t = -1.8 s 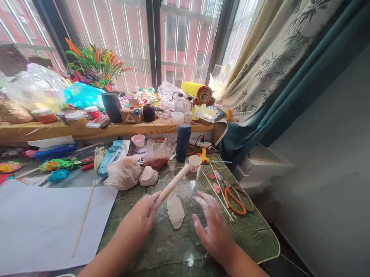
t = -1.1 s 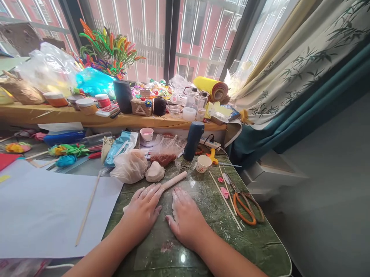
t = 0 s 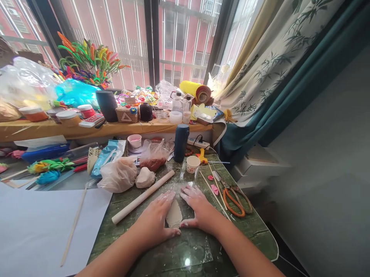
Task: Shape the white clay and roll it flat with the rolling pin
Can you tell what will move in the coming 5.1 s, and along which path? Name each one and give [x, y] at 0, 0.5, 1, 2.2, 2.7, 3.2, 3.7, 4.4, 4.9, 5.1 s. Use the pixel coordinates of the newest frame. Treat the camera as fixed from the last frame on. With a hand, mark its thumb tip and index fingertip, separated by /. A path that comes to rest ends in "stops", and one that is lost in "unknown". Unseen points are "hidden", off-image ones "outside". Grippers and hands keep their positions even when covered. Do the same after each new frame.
piece of white clay: [175, 213] [175, 211] [175, 214] [177, 201] hidden hidden hidden hidden [167, 229] [164, 230]
left hand: [176, 236]/[175, 196] [175, 223]/[177, 199] [176, 228]/[188, 212] [179, 207]/[179, 193] [181, 197]/[179, 189] [181, 187]/[183, 183] [184, 196]/[183, 198] [171, 232]/[172, 234] [171, 234]/[172, 224] [169, 236]/[170, 224]
right hand: [180, 230]/[179, 194] [178, 220]/[179, 197] [189, 197]/[186, 189] [191, 202]/[183, 190] [191, 201]/[183, 191] [192, 200]/[183, 190] [192, 199]/[185, 185] [191, 199]/[181, 190] stops

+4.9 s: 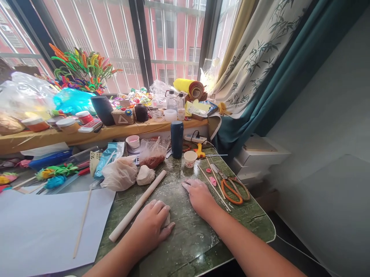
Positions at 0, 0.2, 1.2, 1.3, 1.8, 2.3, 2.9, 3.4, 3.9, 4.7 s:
piece of white clay: [166, 219] [164, 221] [164, 208] [166, 203] [180, 217] [170, 219] [167, 215] [168, 200] [169, 196] [158, 193]
left hand: [171, 224]/[172, 215] [169, 226]/[170, 215] [171, 208]/[169, 206] [173, 205]/[171, 202] [185, 220]/[183, 221] [176, 230]/[175, 202] [166, 233]/[169, 194] [167, 209]/[170, 188] [168, 204]/[172, 194] [161, 191]/[162, 190]
right hand: [191, 192]/[182, 185] [191, 192]/[182, 185] [191, 194]/[182, 184] [190, 195]/[183, 184] [192, 194]/[183, 184] [192, 194]/[183, 185] [173, 233]/[168, 197] [174, 215]/[174, 189] [181, 201]/[176, 189] [178, 200]/[176, 192]

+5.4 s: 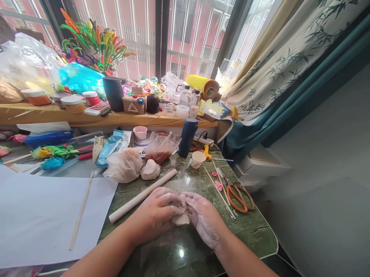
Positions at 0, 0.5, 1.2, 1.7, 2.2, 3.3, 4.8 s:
piece of white clay: [181, 214] [176, 200] [190, 182] [169, 198] hidden [167, 208] [185, 211]
left hand: [178, 218]/[185, 217] [176, 206]/[177, 192] [161, 188]/[164, 184] [157, 189]/[164, 186] [153, 188]/[159, 179] [156, 222]/[167, 194] [155, 232]/[165, 196]
right hand: [185, 198]/[182, 195] [177, 208]/[178, 193] [195, 178]/[193, 171] [169, 189]/[169, 193] [158, 189]/[162, 195] [167, 221]/[161, 202] [188, 225]/[176, 208]

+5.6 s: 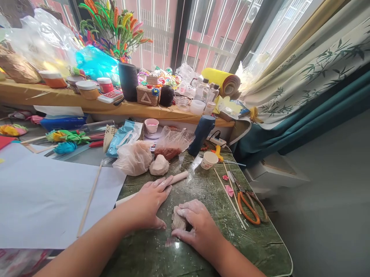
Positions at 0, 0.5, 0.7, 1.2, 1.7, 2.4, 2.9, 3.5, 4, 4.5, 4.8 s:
piece of white clay: [179, 220] [176, 219] [175, 214] [175, 210] [175, 202] [197, 183] [195, 196] [189, 187] [175, 203] [160, 194] [160, 193]
left hand: [161, 230]/[172, 194] [162, 231]/[175, 193] [161, 231]/[176, 192] [161, 230]/[173, 196] [161, 231]/[173, 195] [164, 232]/[173, 194] [164, 229]/[173, 190] [164, 227]/[172, 190] [188, 213]/[188, 191] [176, 186]/[173, 181] [175, 183]/[173, 180]
right hand: [172, 236]/[174, 214] [170, 225]/[171, 196] [169, 216]/[172, 190] [171, 217]/[174, 191] [172, 204]/[175, 184] [194, 184]/[197, 172] [191, 203]/[190, 190] [186, 194]/[187, 181] [183, 191]/[172, 196] [174, 189]/[184, 189] [178, 186]/[182, 189]

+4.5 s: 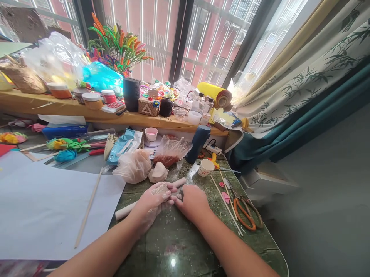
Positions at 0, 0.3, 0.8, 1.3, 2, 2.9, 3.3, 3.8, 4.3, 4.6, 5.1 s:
piece of white clay: [161, 200] [161, 200] [171, 206] [173, 215] [169, 202] [169, 202] [170, 202] [171, 202] [172, 208] [173, 207] [166, 199]
left hand: [176, 192]/[173, 187] [175, 189]/[173, 187] [171, 184]/[182, 203] [178, 192]/[186, 215] [174, 186]/[179, 198] [173, 185]/[178, 197] [174, 186]/[179, 197] [172, 186]/[179, 198] [178, 188]/[182, 211] [182, 193]/[181, 206] [179, 191]/[177, 193]
right hand: [173, 197]/[182, 196] [177, 193]/[181, 197] [191, 187]/[191, 200] [164, 213]/[172, 196] [189, 201]/[181, 192] [187, 209]/[189, 195] [189, 207]/[185, 207] [192, 196]/[188, 196] [171, 210]/[176, 188] [174, 204]/[174, 194] [186, 206]/[183, 200]

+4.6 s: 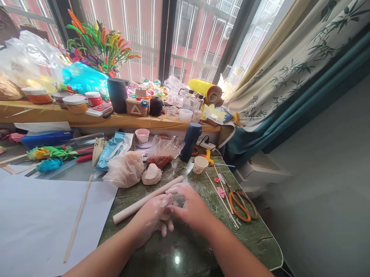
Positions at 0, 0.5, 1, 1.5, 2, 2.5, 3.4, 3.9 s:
piece of white clay: [167, 209] [160, 201] [162, 203] [162, 204] [163, 204] [162, 204] [165, 204] [164, 218]
left hand: [176, 194]/[176, 207] [173, 192]/[171, 194] [174, 197]/[174, 197] [172, 196]/[173, 197] [174, 197]/[174, 199] [174, 198]/[173, 198] [170, 188]/[176, 195] [173, 193]/[183, 213]
right hand: [169, 205]/[168, 195] [182, 206]/[179, 200] [184, 202]/[182, 204] [191, 193]/[189, 190] [184, 193]/[189, 191] [189, 193]/[192, 197] [177, 199]/[181, 206] [159, 216]/[164, 208]

